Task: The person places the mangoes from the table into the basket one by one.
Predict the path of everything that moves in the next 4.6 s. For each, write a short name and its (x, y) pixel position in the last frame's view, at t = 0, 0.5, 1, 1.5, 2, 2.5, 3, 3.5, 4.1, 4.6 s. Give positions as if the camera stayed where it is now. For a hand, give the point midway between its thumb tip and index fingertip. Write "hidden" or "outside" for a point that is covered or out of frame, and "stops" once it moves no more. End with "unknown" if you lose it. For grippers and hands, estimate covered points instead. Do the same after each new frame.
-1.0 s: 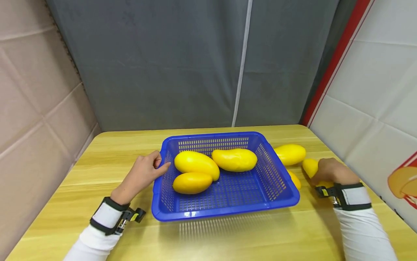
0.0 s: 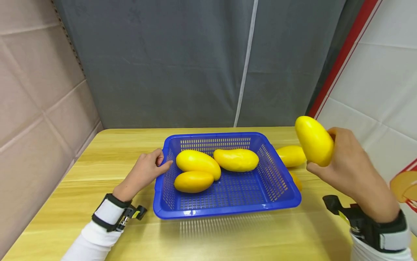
large yellow mango: (316, 144) (288, 146) (273, 153) (258, 158) (243, 171) (242, 176) stops
right hand: (321, 149) (294, 150) (280, 155) (262, 162) (244, 173) (240, 176) (238, 179) (238, 176) (247, 162) (271, 154)

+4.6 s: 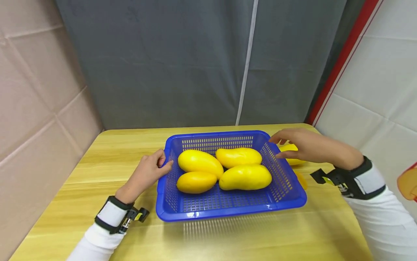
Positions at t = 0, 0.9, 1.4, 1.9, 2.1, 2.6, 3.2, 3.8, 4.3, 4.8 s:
orange-yellow mango: (300, 181) (300, 181) (300, 181) (303, 183) (304, 184) (305, 183) (307, 181) (305, 180) (306, 181) (312, 160)
right hand: (275, 152) (291, 172) (292, 180) unknown

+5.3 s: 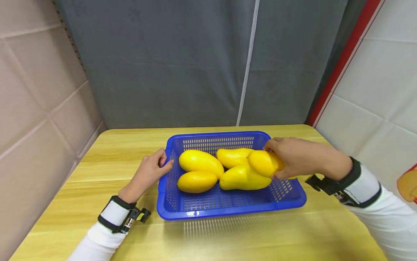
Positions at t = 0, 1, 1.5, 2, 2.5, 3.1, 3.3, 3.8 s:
orange-yellow mango: (270, 165) (216, 188) (202, 195) (195, 197) (193, 200) (197, 202) stops
right hand: (270, 165) (219, 188) (206, 194) (197, 196) (192, 200) (190, 202) (189, 202) (194, 198)

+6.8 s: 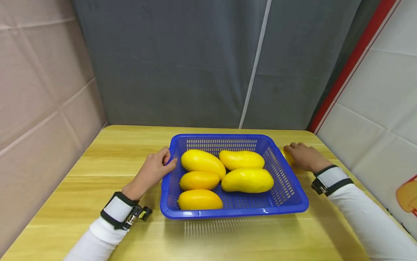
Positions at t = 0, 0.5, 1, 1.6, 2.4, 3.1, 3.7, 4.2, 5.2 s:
long yellow mango: (291, 158) (290, 156) (291, 154) (295, 132) (270, 147) (254, 168) (250, 189) (249, 194) (250, 196)
right hand: (288, 159) (285, 155) (288, 154) (299, 131) (266, 144) (249, 167) (243, 192) (240, 196) (255, 197)

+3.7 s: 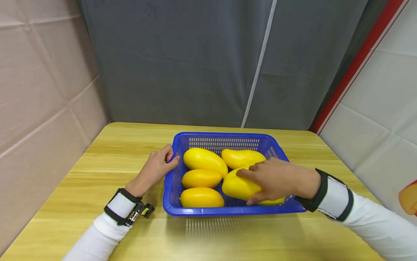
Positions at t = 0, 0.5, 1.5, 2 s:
right hand: (243, 191) (241, 195) (256, 196) (257, 197)

